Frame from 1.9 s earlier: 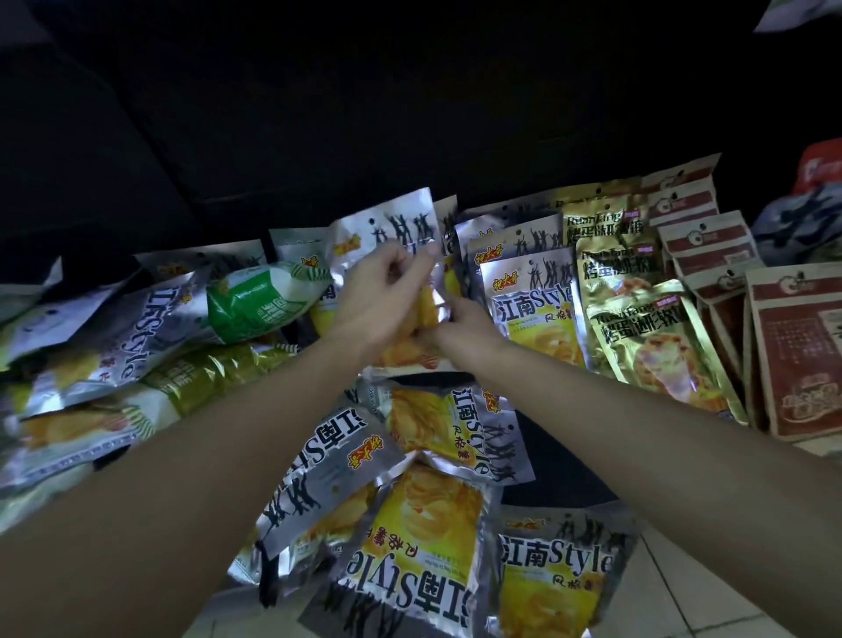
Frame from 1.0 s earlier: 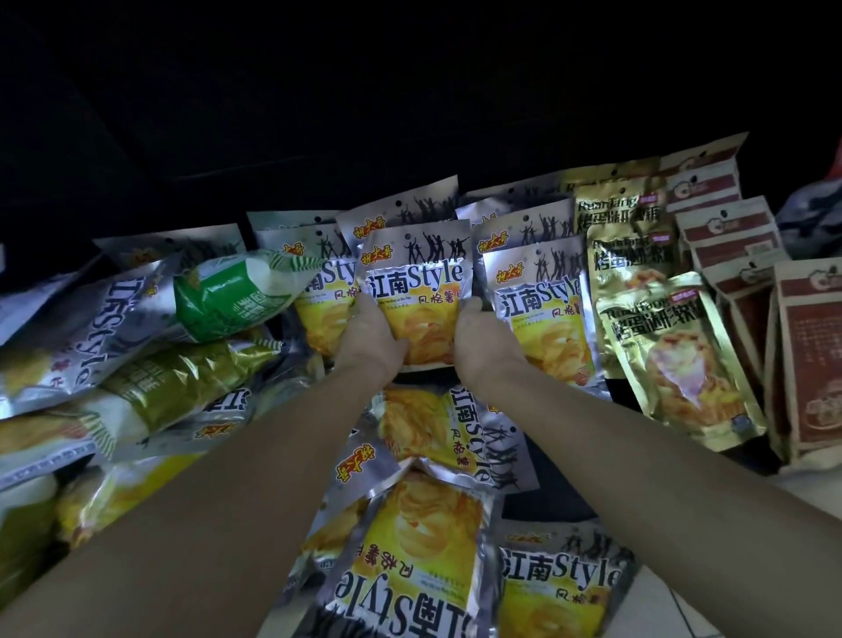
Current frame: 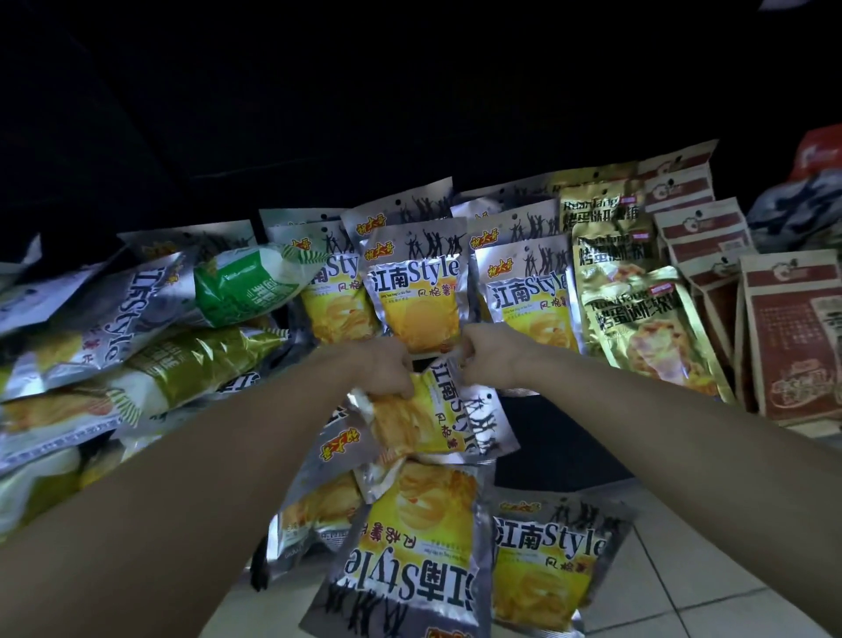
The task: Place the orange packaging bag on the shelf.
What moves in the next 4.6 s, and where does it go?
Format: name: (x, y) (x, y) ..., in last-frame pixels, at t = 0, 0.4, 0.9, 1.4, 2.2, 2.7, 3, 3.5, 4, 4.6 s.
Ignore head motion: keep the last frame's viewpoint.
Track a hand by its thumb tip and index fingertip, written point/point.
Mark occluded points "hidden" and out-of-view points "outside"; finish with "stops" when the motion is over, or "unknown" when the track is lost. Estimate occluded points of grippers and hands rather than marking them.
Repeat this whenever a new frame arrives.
silver and yellow Jiangnan Style chip bag: (432, 414) (414, 353) (417, 303) (427, 324) (427, 324) (427, 275) stops
silver and yellow Jiangnan Style chip bag: (414, 546) (414, 546) (414, 546) (414, 546) (414, 546) (416, 551) (415, 563) (421, 541) (464, 454) (478, 384)
left hand: (411, 392)/(399, 391) (396, 348)/(396, 337) (399, 302)/(380, 306) (391, 333)/(383, 344) (391, 339)/(385, 339) (433, 388)/(412, 392) (413, 451)/(395, 450) (420, 511)/(379, 491) (434, 408)/(418, 406) (486, 313)/(488, 309)
right hand: (465, 373)/(469, 359) (470, 332)/(471, 328) (475, 243)/(456, 241) (486, 265)/(472, 250) (466, 420)/(460, 420) (424, 517)/(414, 428) (433, 531)/(432, 429) (451, 505)/(469, 483) (516, 437)/(504, 422) (568, 405)/(569, 402)

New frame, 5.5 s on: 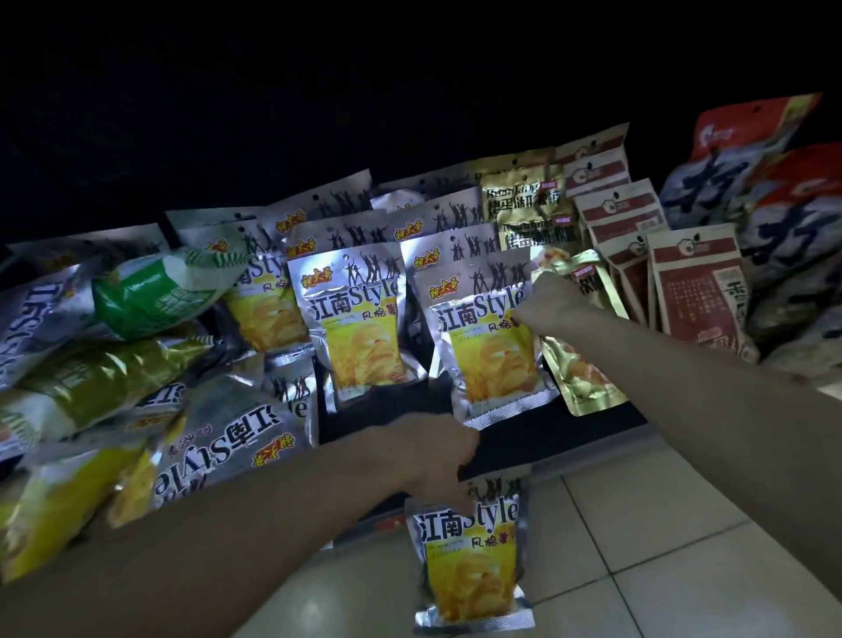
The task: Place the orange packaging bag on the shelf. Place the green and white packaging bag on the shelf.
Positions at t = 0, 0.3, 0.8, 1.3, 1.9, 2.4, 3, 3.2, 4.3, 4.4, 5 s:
silver and yellow Jiangnan Style chip bag: (471, 550) (460, 512) (372, 402) (361, 372) (351, 393) stops
silver and yellow Jiangnan Style chip bag: (217, 445) (217, 445) (217, 445) (217, 445) (201, 409) (115, 347) (171, 379) (175, 378) (280, 263) (269, 261) (285, 255)
green and white rice cracker bag: (158, 292) (158, 292) (158, 292) (158, 292) (158, 292) (158, 292) (158, 292) (156, 289) (150, 277) (156, 274) (89, 244)
left hand: (474, 501)/(453, 463) (446, 452)/(449, 460) (343, 314)/(341, 327) (302, 426)/(268, 354) (212, 389)/(223, 372) (108, 297)/(133, 298) (154, 293)/(169, 287) (170, 268)/(182, 279) (157, 316)/(94, 261) (160, 318)/(103, 268) (111, 290)/(41, 250)
right hand: (524, 313)/(530, 306) (508, 304)/(510, 287) (403, 374)/(392, 359) (396, 312)/(390, 291) (278, 367)/(262, 344) (211, 418)/(231, 362) (213, 431)/(205, 375) (218, 439)/(214, 425) (307, 272)/(294, 261) (288, 273)/(281, 266) (188, 315)/(158, 302)

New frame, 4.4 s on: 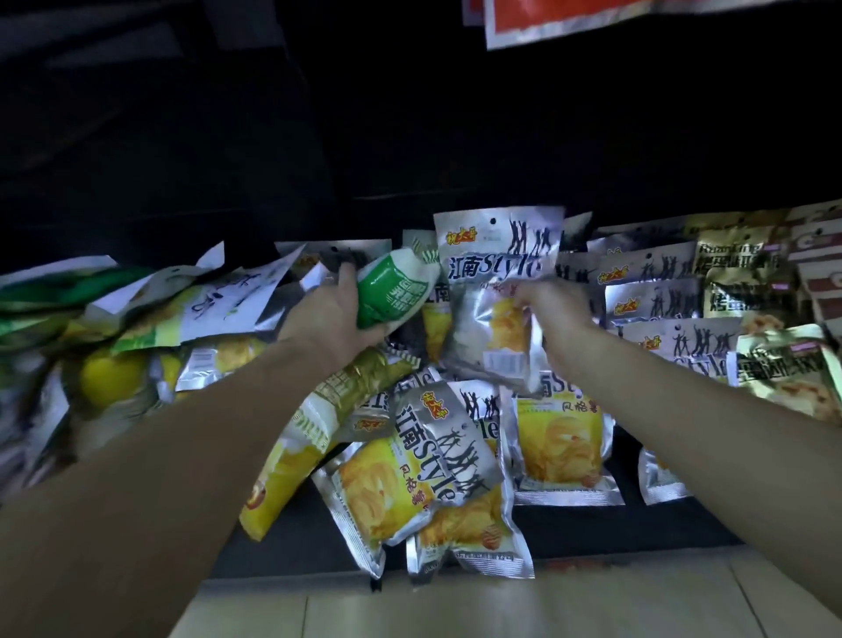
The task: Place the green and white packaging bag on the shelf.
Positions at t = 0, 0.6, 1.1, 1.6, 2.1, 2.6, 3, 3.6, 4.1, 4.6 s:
green and white rice cracker bag: (392, 287) (372, 259) (305, 255) (151, 270) outside outside outside outside outside outside
olive-yellow and white rice cracker bag: (345, 392) (345, 392) (313, 398) (381, 357) outside outside (80, 248) (138, 232) outside (115, 178)
left hand: (389, 326)/(348, 274) (382, 302)/(328, 258) (317, 309)/(255, 272) (186, 273)/(171, 283) outside outside outside (47, 265)/(32, 228) (11, 240)/(106, 282) (71, 266)/(98, 249)
right hand: (513, 306)/(506, 298) (445, 336)/(423, 320) (334, 415)/(308, 350) (376, 380)/(357, 361) outside outside (37, 204)/(50, 230) (105, 172)/(118, 217) outside (113, 158)/(109, 175)

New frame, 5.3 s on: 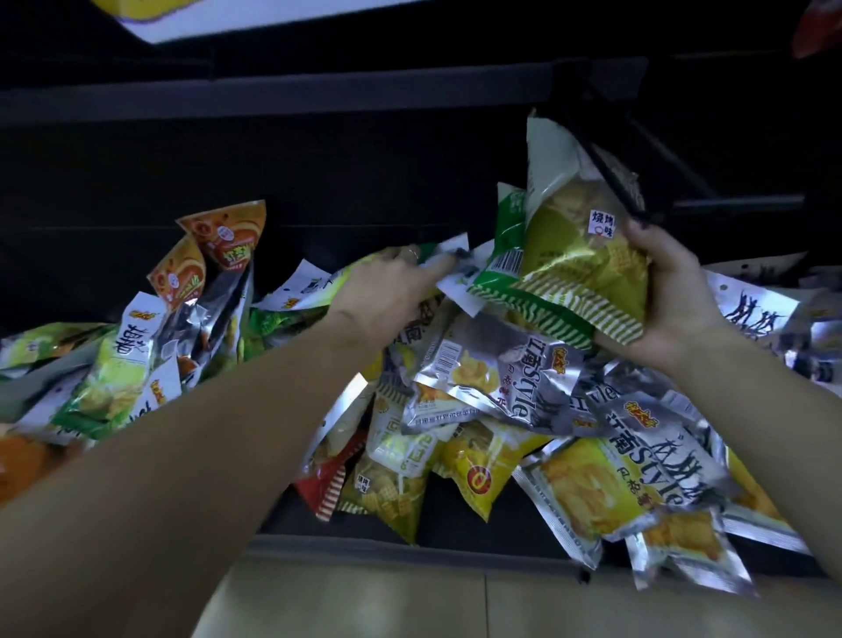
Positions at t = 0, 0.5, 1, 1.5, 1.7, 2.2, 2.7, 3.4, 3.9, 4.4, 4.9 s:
green and white rice cracker bag: (507, 257) (459, 296) (428, 320) (441, 293) (455, 294) (331, 310) stops
olive-yellow and white rice cracker bag: (581, 234) (425, 286) (356, 308) (371, 314) (380, 319) (327, 333) (166, 532) stops
bunch of green and white snack pouches: (382, 274) (279, 237) (173, 226) (231, 247) (250, 260) (211, 274) (25, 257) (51, 217) (115, 213) (141, 238) outside
left hand: (389, 284)/(452, 241) (239, 228)/(262, 153) (115, 229)/(115, 166) (192, 251)/(181, 221) (220, 268)/(189, 235) (236, 276)/(193, 231) (168, 244)/(167, 208) (209, 303)/(211, 267) (201, 245)/(195, 237) (187, 332)/(177, 288) (19, 266)/(97, 281)
right hand: (618, 230)/(570, 231) (440, 292)/(440, 293) (360, 294)/(435, 272) (381, 297)/(452, 255) (373, 312)/(441, 267) (383, 272)/(443, 206) (237, 303)/(263, 222) (234, 218)/(254, 213) (273, 202)/(293, 208) (287, 206)/(301, 211) (115, 241)/(122, 256)

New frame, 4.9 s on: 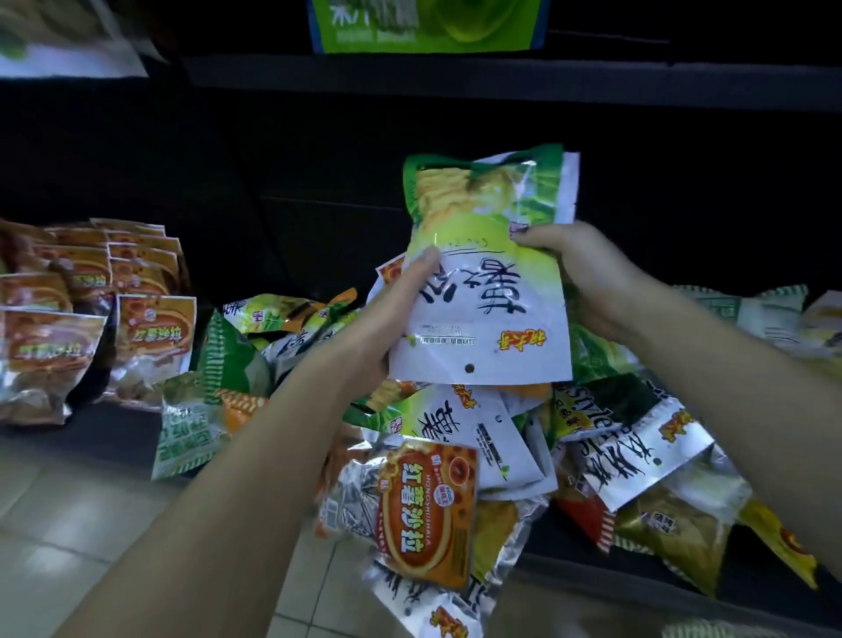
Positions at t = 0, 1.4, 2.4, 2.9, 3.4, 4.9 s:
bunch of green and white snack pouches: (487, 267) hidden (669, 315) (669, 315) hidden hidden
green and white rice cracker bag: (232, 362) (232, 362) (232, 362) (234, 359) (237, 357) (163, 345)
green and white rice cracker bag: (188, 428) (188, 428) (188, 428) (188, 428) (188, 428) (131, 433)

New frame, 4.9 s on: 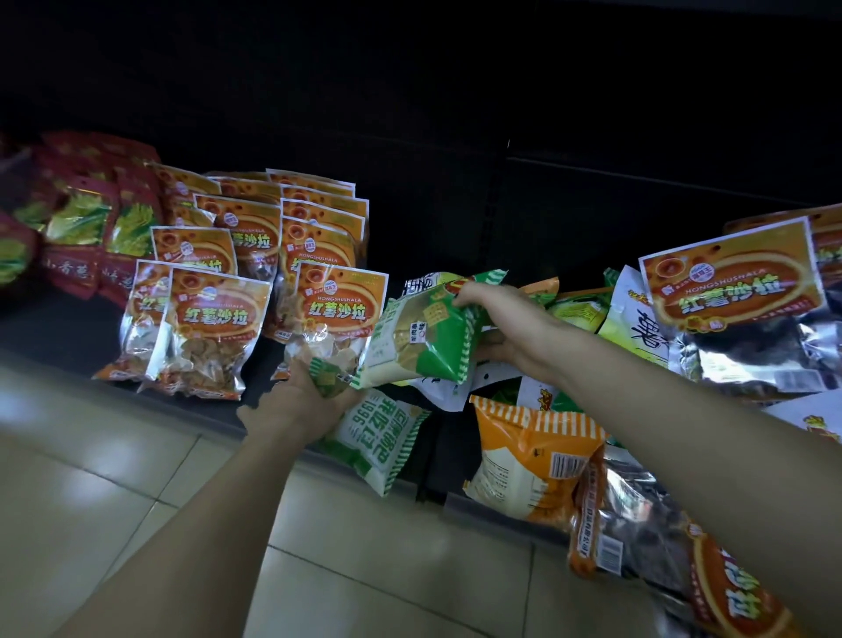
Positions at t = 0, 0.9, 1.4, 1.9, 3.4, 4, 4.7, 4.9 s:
green and white rice cracker bag: (424, 335) (421, 406) (422, 410) (474, 602) (484, 563) stops
green and white rice cracker bag: (366, 431) (340, 465) (354, 580) outside (412, 564) stops
orange rice cracker bag: (530, 460) (530, 460) (530, 460) (530, 460) (406, 398) (414, 367) stops
green and white pouch with orange bottom: (441, 283) (441, 283) (441, 283) (441, 283) (452, 298) (442, 292) (461, 297) (465, 291)
left hand: (369, 383)/(302, 368) (354, 414)/(287, 405) (373, 522)/(341, 502) (378, 609)/(378, 542) (393, 349)/(368, 325) (417, 318)/(398, 264) (467, 255)/(460, 266) (483, 247)/(476, 247)
right hand: (453, 304)/(447, 309) (438, 397)/(420, 357) (434, 363)/(439, 348) (450, 578)/(431, 533) (509, 331)/(510, 311) (512, 305)/(493, 295) (522, 308)/(510, 264) (499, 288)/(494, 264)

